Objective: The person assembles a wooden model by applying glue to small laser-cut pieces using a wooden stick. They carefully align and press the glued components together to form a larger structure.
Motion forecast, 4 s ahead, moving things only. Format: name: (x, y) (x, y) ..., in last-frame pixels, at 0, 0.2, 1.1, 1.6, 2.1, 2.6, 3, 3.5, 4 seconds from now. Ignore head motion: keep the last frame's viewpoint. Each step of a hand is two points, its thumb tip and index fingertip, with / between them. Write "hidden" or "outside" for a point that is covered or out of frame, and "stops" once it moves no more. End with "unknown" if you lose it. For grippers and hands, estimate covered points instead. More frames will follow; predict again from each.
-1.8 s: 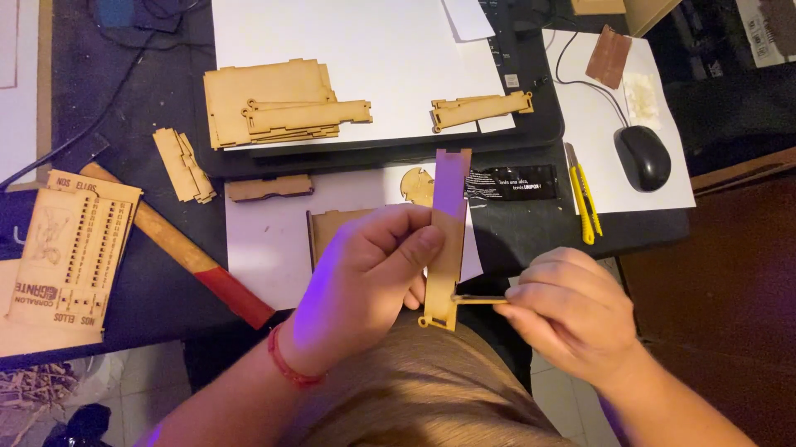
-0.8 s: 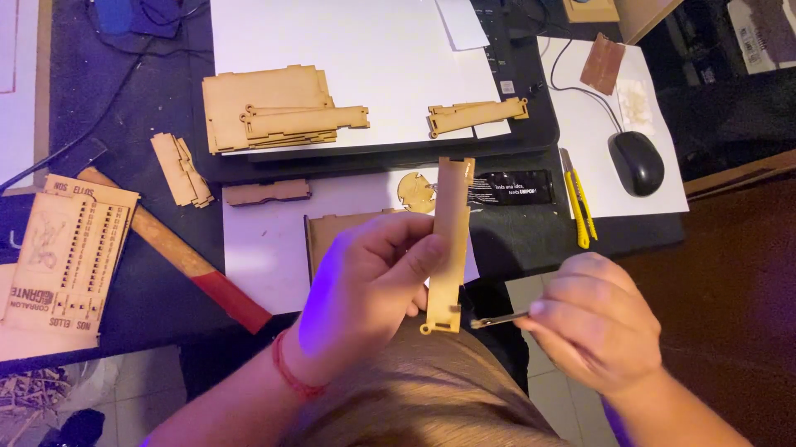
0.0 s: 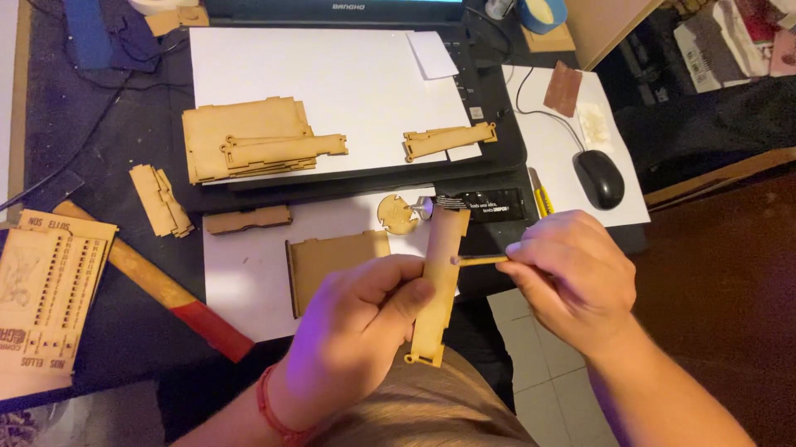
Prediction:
long wooden side piece with eyelet: (438, 287) (444, 298) (444, 310) (442, 305) (427, 297) (405, 265) (397, 255) (299, 192) (317, 179)
thin wooden glue stick: (488, 260) (486, 260) (512, 263) (521, 231) (496, 238) (445, 321) (435, 335) (447, 237) (420, 230)
left hand: (428, 287)/(434, 296) (435, 294)/(446, 305) (437, 305)/(447, 312) (433, 304)/(419, 323) (420, 297)/(397, 322) (398, 267)/(392, 290) (390, 258)/(393, 274) (291, 203)/(305, 190) (308, 193)/(285, 220)
right hand: (503, 264)/(514, 258) (502, 262)/(510, 252) (527, 271)/(536, 261) (536, 237)/(546, 231) (514, 236)/(524, 242) (466, 322)/(466, 310) (457, 337)/(453, 322) (467, 247)/(464, 245) (436, 239)/(432, 239)

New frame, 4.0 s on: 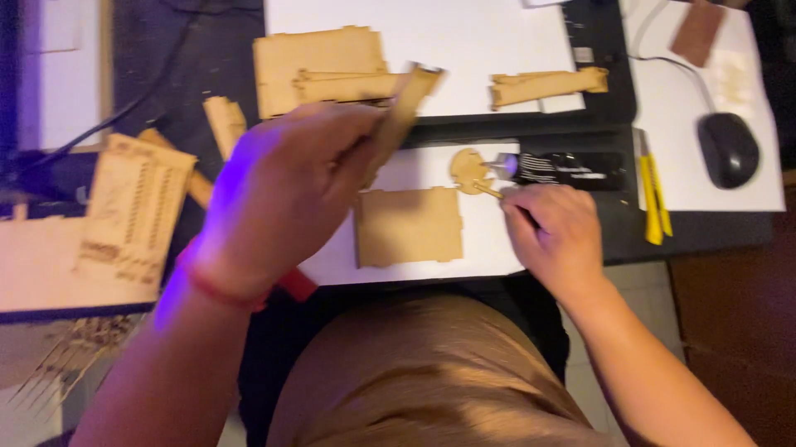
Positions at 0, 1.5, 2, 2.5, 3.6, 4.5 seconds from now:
long wooden side piece with eyelet: (396, 124) (405, 187) (408, 184) (412, 184) (404, 189) (399, 190)
wooden base panel with side wall: (409, 226) (395, 235) (391, 236) (385, 239) (379, 241) (382, 233)
left hand: (385, 139)/(357, 169) (384, 181)/(379, 186) (378, 180)/(374, 193) (384, 180)/(383, 189) (389, 199)/(390, 196) (383, 195)/(374, 195)
right hand: (510, 204)/(504, 204) (415, 286)/(405, 266) (414, 284)/(406, 265) (415, 284)/(405, 265) (415, 280)/(403, 266) (338, 290)/(344, 260)

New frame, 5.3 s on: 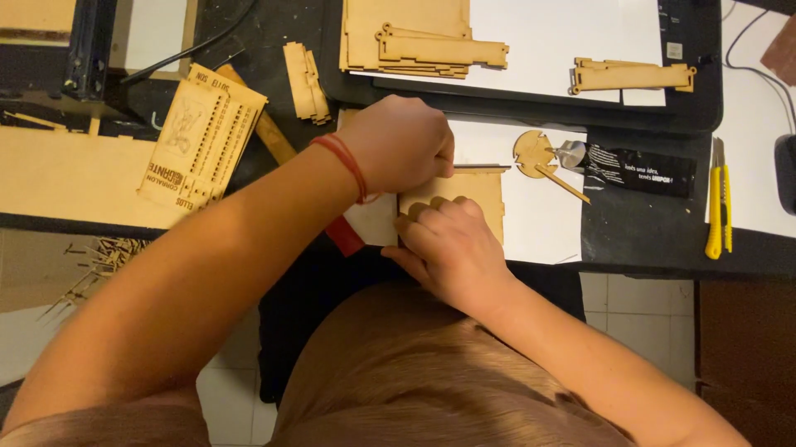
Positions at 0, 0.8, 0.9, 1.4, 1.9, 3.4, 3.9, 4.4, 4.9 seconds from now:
wooden base panel with side wall: (455, 195) (462, 195) (462, 198) (460, 198) (445, 196) (442, 197) (436, 196) (436, 199) (454, 197)
left hand: (443, 166)/(433, 171) (449, 161)/(444, 168) (439, 165)/(433, 170) (437, 182)/(432, 170) (432, 167)/(432, 163) (429, 175)/(421, 162) (437, 168)/(429, 160) (442, 163)/(438, 153) (444, 170)/(436, 164)
right hand: (386, 249)/(400, 229) (385, 250)/(409, 240) (383, 250)/(403, 240) (379, 245)/(395, 235) (366, 246)/(385, 230) (362, 249)/(382, 238) (360, 241)/(384, 242) (385, 234)/(384, 254) (402, 221)/(405, 240)

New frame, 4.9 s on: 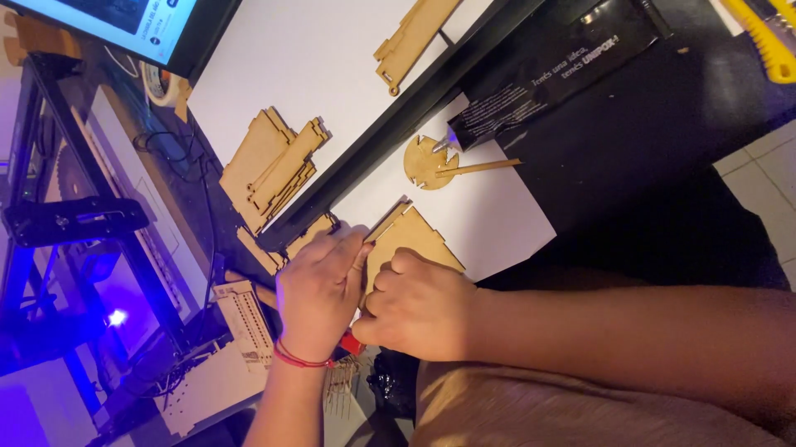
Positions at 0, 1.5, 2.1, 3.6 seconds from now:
left hand: (371, 243)/(366, 239) (338, 219)/(358, 197) (347, 271)/(345, 249) (349, 289)/(355, 269)
right hand: (373, 306)/(383, 322) (369, 344)/(378, 313) (378, 326)/(385, 310) (363, 337)/(382, 313)

